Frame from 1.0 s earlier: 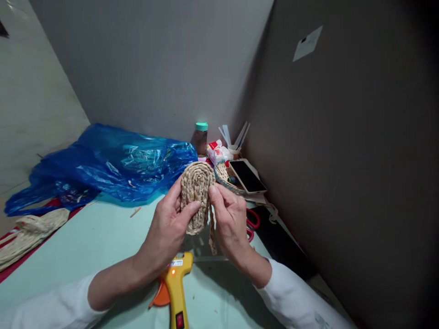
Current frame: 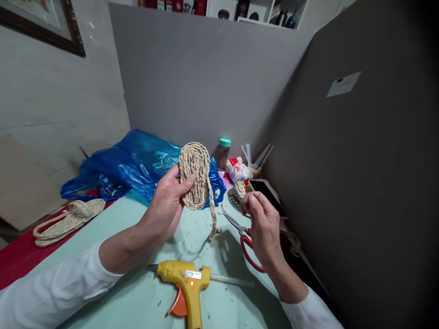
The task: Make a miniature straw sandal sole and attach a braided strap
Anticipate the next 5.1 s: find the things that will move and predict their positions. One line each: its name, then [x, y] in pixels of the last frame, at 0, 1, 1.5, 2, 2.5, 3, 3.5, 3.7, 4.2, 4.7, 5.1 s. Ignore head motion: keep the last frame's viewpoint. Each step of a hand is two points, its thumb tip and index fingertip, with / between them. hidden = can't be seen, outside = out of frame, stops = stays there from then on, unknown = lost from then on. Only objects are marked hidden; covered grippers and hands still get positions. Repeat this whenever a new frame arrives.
miniature woven straw sole: [194, 175] [191, 215] [205, 220] [209, 236] [209, 238] [208, 232] [201, 219] [200, 216] [196, 216] [208, 203] [231, 188]
braided straw strap: [213, 212] [190, 250] [201, 256] [200, 273] [201, 276] [200, 271] [201, 254] [201, 252] [194, 253] [213, 243] [215, 225]
left hand: [203, 175]/[200, 161] [202, 216]/[204, 203] [217, 226]/[215, 212] [219, 249]/[219, 238] [220, 253]/[220, 244] [220, 241]/[216, 228] [204, 209]/[210, 207] [193, 197]/[207, 201] [189, 194]/[204, 203] [195, 193]/[195, 194] [192, 197]/[191, 200]
right hand: [250, 195]/[245, 206] [224, 212]/[227, 228] [230, 206]/[234, 220] [222, 228]/[213, 190] [220, 233]/[212, 194] [248, 206]/[226, 189] [245, 194]/[245, 212] [240, 196]/[236, 207] [212, 220]/[209, 217] [206, 223]/[207, 214] [227, 206]/[227, 203]

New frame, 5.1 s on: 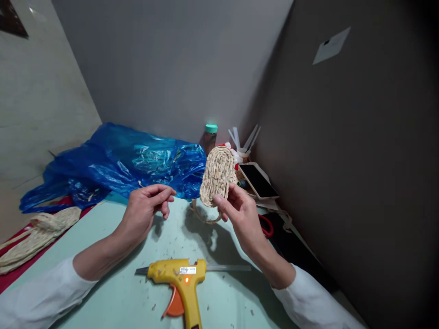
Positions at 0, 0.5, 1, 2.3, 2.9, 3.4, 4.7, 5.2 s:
miniature woven straw sole: [217, 176] [213, 180] [206, 183] [195, 190] [171, 206] [176, 217] [153, 190] [142, 210]
braided straw strap: [203, 218] [206, 223] [207, 227] [207, 236] [202, 215] [202, 227] [198, 184] [191, 204]
left hand: [176, 192]/[175, 195] [187, 210]/[171, 229] [189, 213]/[196, 221] [182, 205]/[194, 187] [187, 205]/[185, 199] [196, 216]/[191, 209] [166, 187]/[159, 179] [157, 203]/[149, 201]
right hand: [214, 196]/[215, 192] [212, 201]/[213, 197] [207, 208]/[208, 201] [202, 214]/[196, 206] [206, 221]/[193, 206] [208, 222]/[193, 226] [223, 190]/[221, 196] [225, 204]/[224, 207]

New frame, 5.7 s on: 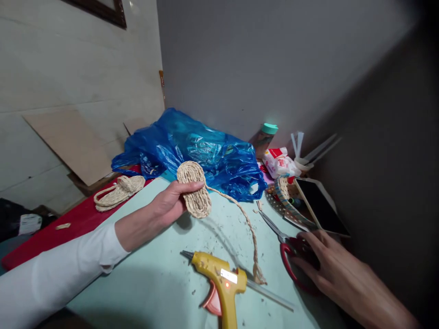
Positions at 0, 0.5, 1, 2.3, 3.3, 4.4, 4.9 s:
miniature woven straw sole: [194, 189] [202, 200] [209, 219] [222, 245] [230, 256] [272, 221] [264, 202]
red-handled scissors: [286, 242] [290, 220] [267, 243] [254, 255] [256, 257] [285, 234] [294, 222]
braided straw strap: [247, 219] [249, 238] [238, 268] [246, 295] [251, 305] [301, 270] [284, 257]
left hand: [204, 186]/[203, 179] [208, 195]/[210, 187] [214, 212]/[216, 200] [230, 233]/[232, 227] [242, 248]/[248, 231] [269, 218]/[274, 212] [263, 197]/[264, 187]
right hand: [296, 252]/[299, 248] [292, 247]/[293, 222] [266, 259]/[268, 238] [264, 269]/[250, 243] [262, 264]/[252, 249] [284, 239]/[282, 243] [305, 233]/[298, 226]

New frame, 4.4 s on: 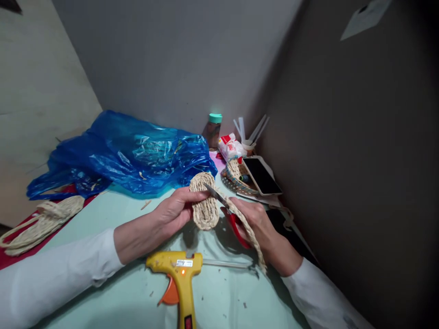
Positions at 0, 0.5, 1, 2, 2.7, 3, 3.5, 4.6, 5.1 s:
miniature woven straw sole: [204, 201] [196, 186] [200, 204] [176, 205] [184, 209] [178, 218] [178, 218] [183, 209] [183, 210]
red-handled scissors: [230, 208] [243, 196] [238, 199] stops
braided straw strap: [250, 234] [239, 228] [239, 228] [234, 236] [230, 235] [213, 229] [202, 219] [194, 236] [191, 235]
left hand: [210, 199]/[211, 192] [201, 182]/[202, 173] [212, 204]/[207, 190] [186, 199]/[185, 190] [183, 208]/[180, 198] [193, 210]/[194, 201] [170, 234]/[183, 236] [170, 216]/[180, 223] [168, 213]/[180, 219]
right hand: [230, 213]/[230, 217] [251, 202]/[246, 198] [223, 207]/[227, 224] [230, 211]/[231, 215] [221, 217]/[230, 223] [211, 217]/[219, 221] [205, 209]/[205, 208] [196, 213]/[198, 215] [193, 214]/[196, 219]

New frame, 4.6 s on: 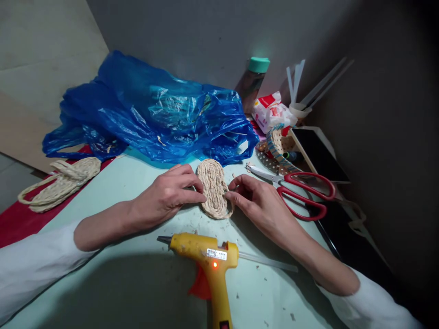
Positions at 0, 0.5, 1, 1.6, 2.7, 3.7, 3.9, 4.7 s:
braided straw strap: [221, 218] [217, 217] [217, 217] [214, 218] [209, 220] [205, 219] [206, 218] [201, 205]
left hand: [196, 194]/[208, 203] [194, 190]/[208, 198] [195, 194]/[209, 198] [195, 192]/[211, 198] [198, 195]/[212, 193] [195, 199]/[207, 205] [191, 196]/[207, 205] [198, 193]/[201, 192]
right hand: [227, 194]/[230, 196] [224, 194]/[228, 201] [223, 194]/[225, 194] [224, 197]/[228, 201] [226, 199]/[221, 201] [223, 205]/[218, 207] [224, 202]/[216, 209] [227, 205]/[215, 208]

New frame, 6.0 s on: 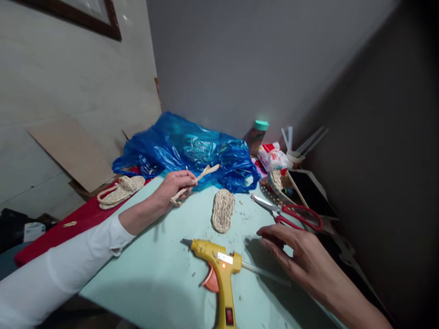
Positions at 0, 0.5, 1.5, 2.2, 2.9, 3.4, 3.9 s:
red-handled scissors: [279, 211] [281, 213] [267, 233] [246, 231] [229, 245] [192, 293] [176, 291]
braided straw strap: [193, 183] [196, 193] [185, 206] [185, 234] [162, 278] outside outside
left hand: [198, 184]/[195, 185] [204, 192]/[205, 194] [212, 196]/[212, 201] [218, 217]/[225, 225] [207, 235]/[213, 243] [151, 287]/[160, 299] [135, 282]/[115, 314]
right hand: [265, 239]/[258, 242] [299, 226]/[290, 214] [265, 255]/[263, 233] [241, 249]/[243, 239] [228, 271]/[226, 258] [205, 315]/[197, 323] [186, 308]/[180, 313]

